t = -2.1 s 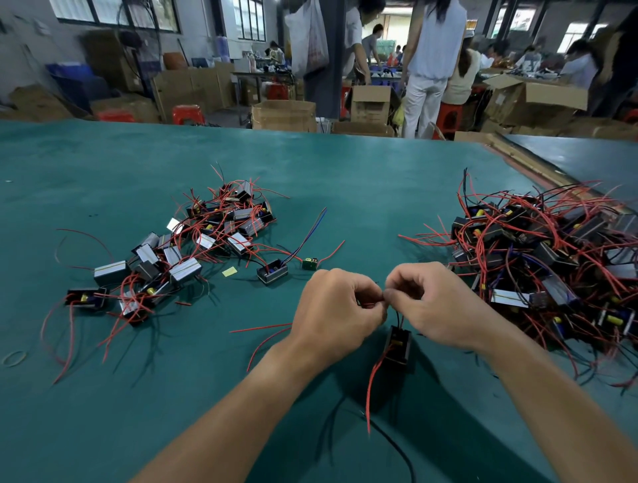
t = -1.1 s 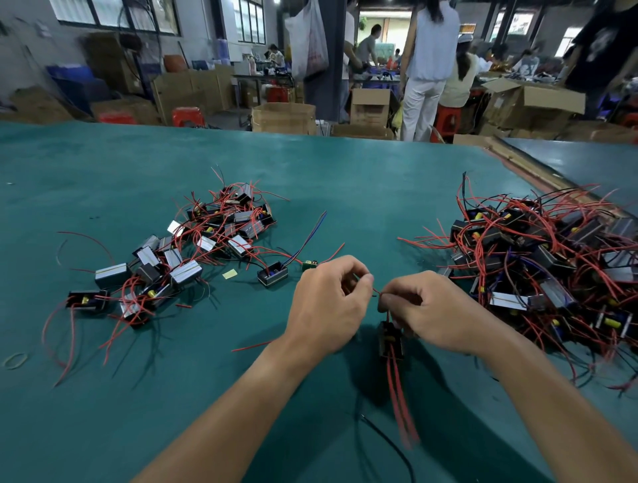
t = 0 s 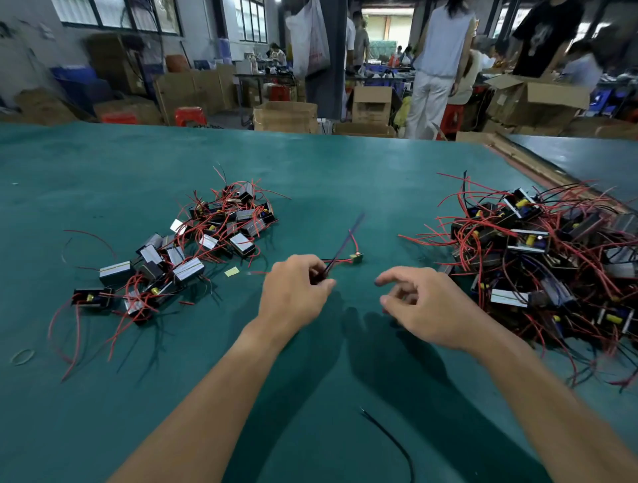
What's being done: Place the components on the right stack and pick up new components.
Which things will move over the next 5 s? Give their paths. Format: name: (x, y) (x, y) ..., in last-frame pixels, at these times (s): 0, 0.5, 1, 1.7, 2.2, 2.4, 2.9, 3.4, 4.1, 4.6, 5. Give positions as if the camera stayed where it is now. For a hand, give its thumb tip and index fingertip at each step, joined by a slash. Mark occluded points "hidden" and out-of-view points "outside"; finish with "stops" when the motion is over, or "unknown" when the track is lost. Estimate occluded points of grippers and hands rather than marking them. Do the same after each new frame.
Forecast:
black box component with blue, red and black wires: (316, 278) (376, 322) (402, 307) (404, 340) (402, 346) (403, 345) (406, 346) (408, 354) (422, 369) (415, 366) (412, 365)
small green circuit board with wires: (356, 258) (382, 271) stops
metal-cased component with red and black wires: (242, 244) (242, 244) (242, 244) (347, 287) (333, 288) (293, 258) (281, 242) (282, 258) (336, 303) (329, 301) (301, 280)
small grey component with red wires: (255, 227) (255, 227) (255, 227) (347, 255) (338, 257) stops
grey ribbed component with red wires: hidden hidden hidden (332, 270) hidden hidden hidden hidden (274, 244) stops
left hand: (331, 277)/(326, 275) (316, 255)/(302, 237) (291, 272)/(282, 276) (327, 246)/(324, 273) (341, 296)/(329, 281) (302, 260)/(288, 253) (272, 222)/(290, 234) (282, 244)/(268, 225) (335, 282)/(346, 275) (342, 281)/(324, 271) (302, 259)/(259, 216)
right hand: (380, 300)/(372, 286) (374, 303)/(379, 304) (398, 274)/(386, 266) (379, 294)/(374, 280) (374, 304)/(374, 306) (375, 302)/(377, 307) (377, 303)/(379, 309) (380, 295)/(385, 309) (382, 286)/(406, 308) (376, 319)/(395, 324) (391, 289)/(401, 307)

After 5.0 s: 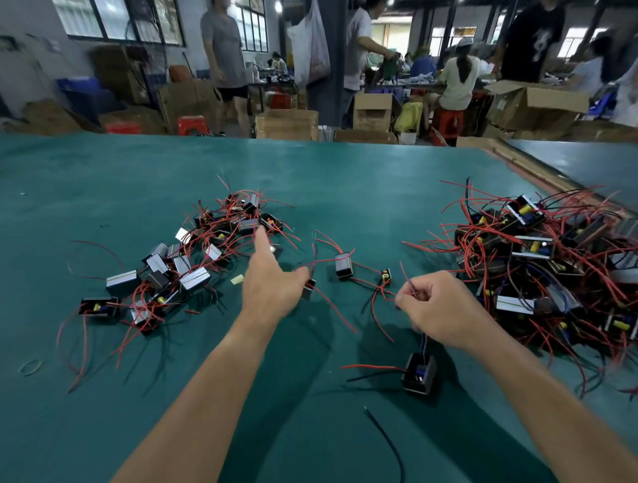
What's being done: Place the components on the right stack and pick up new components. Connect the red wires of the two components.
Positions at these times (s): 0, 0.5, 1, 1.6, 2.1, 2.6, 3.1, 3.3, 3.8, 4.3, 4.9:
black box component with blue, red and black wires: (420, 373) (385, 290) (378, 305) (415, 338) (415, 341) (415, 344) (412, 345) hidden hidden hidden hidden
metal-cased component with red and black wires: (307, 288) (329, 282) (337, 294) (334, 313) (332, 307) (344, 309) (355, 310) (366, 317) (373, 321) (367, 330) (369, 327)
left hand: (308, 267)/(264, 225) (316, 270)/(334, 272) (322, 275)/(335, 281) (333, 288)/(335, 282) (317, 286)/(337, 282) (345, 303)/(353, 301) (332, 296)/(345, 276) (356, 299)/(362, 276) (370, 307)/(369, 281) (331, 302)/(338, 258) (351, 303)/(372, 266)
right hand: (397, 296)/(407, 314) (438, 244)/(427, 236) (406, 265)/(397, 288) (408, 272)/(418, 251) (396, 345)/(392, 346) (405, 310)/(381, 302) (394, 306)/(391, 314) (366, 306)/(373, 307) (375, 307)/(376, 303) (388, 316)/(388, 318) (383, 314)/(382, 314)

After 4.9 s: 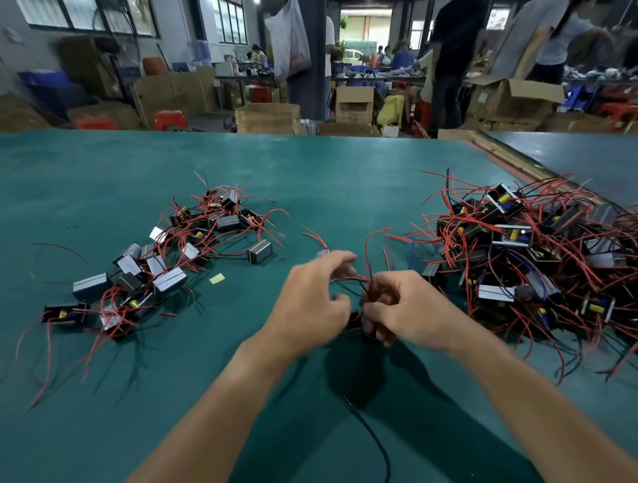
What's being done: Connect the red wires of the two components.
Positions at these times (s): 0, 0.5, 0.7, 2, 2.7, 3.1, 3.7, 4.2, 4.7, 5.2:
left hand: (334, 298)/(354, 260) (324, 287)/(350, 269) (331, 287)/(351, 277) (338, 303)/(343, 299) (334, 285)/(331, 289) (338, 280)/(349, 275) (351, 292)/(371, 247) (350, 292)/(370, 263) (359, 297)/(361, 293) (373, 298)/(367, 297)
right hand: (366, 308)/(365, 308) (373, 298)/(364, 309) (371, 291)/(364, 293) (382, 280)/(372, 276) (375, 273)/(379, 286) (368, 283)/(367, 283) (360, 287)/(363, 278) (363, 290)/(363, 282) (361, 288)/(361, 290) (369, 284)/(366, 288)

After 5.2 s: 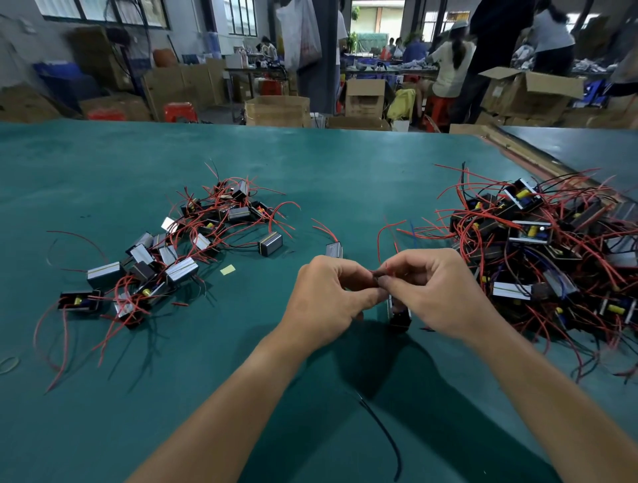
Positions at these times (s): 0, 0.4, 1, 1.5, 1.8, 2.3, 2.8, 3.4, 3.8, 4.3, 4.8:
left hand: (385, 292)/(379, 290) (381, 284)/(384, 287) (375, 285)/(376, 282) (385, 302)/(387, 304) (381, 308)/(389, 306) (376, 281)/(385, 289) (373, 278)/(378, 281) (380, 289)/(386, 296) (395, 305)/(389, 315) (386, 309)/(385, 314) (388, 293)/(387, 295)
right hand: (381, 278)/(379, 281) (383, 271)/(380, 282) (383, 279)/(378, 282) (376, 292)/(374, 290) (373, 295)/(377, 296) (383, 281)/(382, 286) (379, 275)/(373, 271) (382, 289)/(375, 285) (388, 307)/(384, 301) (386, 301)/(393, 311) (388, 288)/(397, 303)

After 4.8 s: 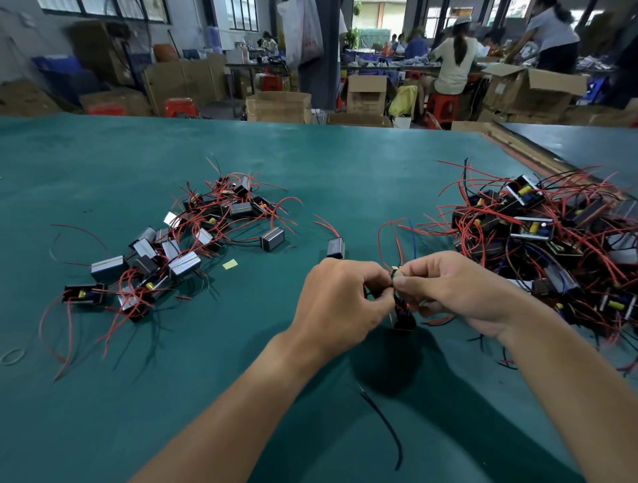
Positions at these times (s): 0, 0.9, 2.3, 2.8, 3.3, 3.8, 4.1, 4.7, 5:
left hand: (390, 288)/(389, 290) (387, 287)/(391, 293) (382, 294)/(391, 301) (384, 287)/(389, 295) (382, 277)/(388, 286) (379, 277)/(386, 284) (384, 284)/(392, 286) (389, 281)/(395, 292) (386, 278)/(391, 286)
right hand: (390, 283)/(398, 298) (390, 280)/(390, 280) (391, 290)/(389, 284) (395, 289)/(391, 290) (385, 277)/(400, 300) (384, 291)/(390, 293) (383, 288)/(395, 282) (388, 267)/(396, 278) (390, 276)/(383, 276)

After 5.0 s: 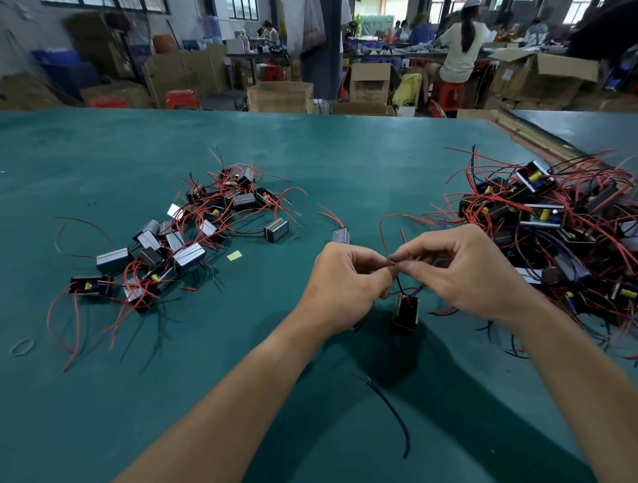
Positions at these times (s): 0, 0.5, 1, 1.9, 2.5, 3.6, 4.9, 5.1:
metal-cased component with red and black wires: hidden hidden hidden hidden (356, 320) (360, 335) (354, 321) (356, 321)
left hand: (393, 268)/(398, 275) (393, 272)/(397, 282) (397, 272)/(401, 277) (398, 278)/(401, 282) (372, 263)/(381, 266) (380, 293)/(395, 275) (385, 254)/(391, 259) (390, 256)/(395, 264)
right hand: (398, 265)/(391, 265) (397, 271)/(397, 276) (402, 275)/(413, 284) (401, 279)/(414, 284) (381, 293)/(384, 281) (410, 262)/(415, 260) (400, 277)/(394, 273) (414, 257)/(400, 254)

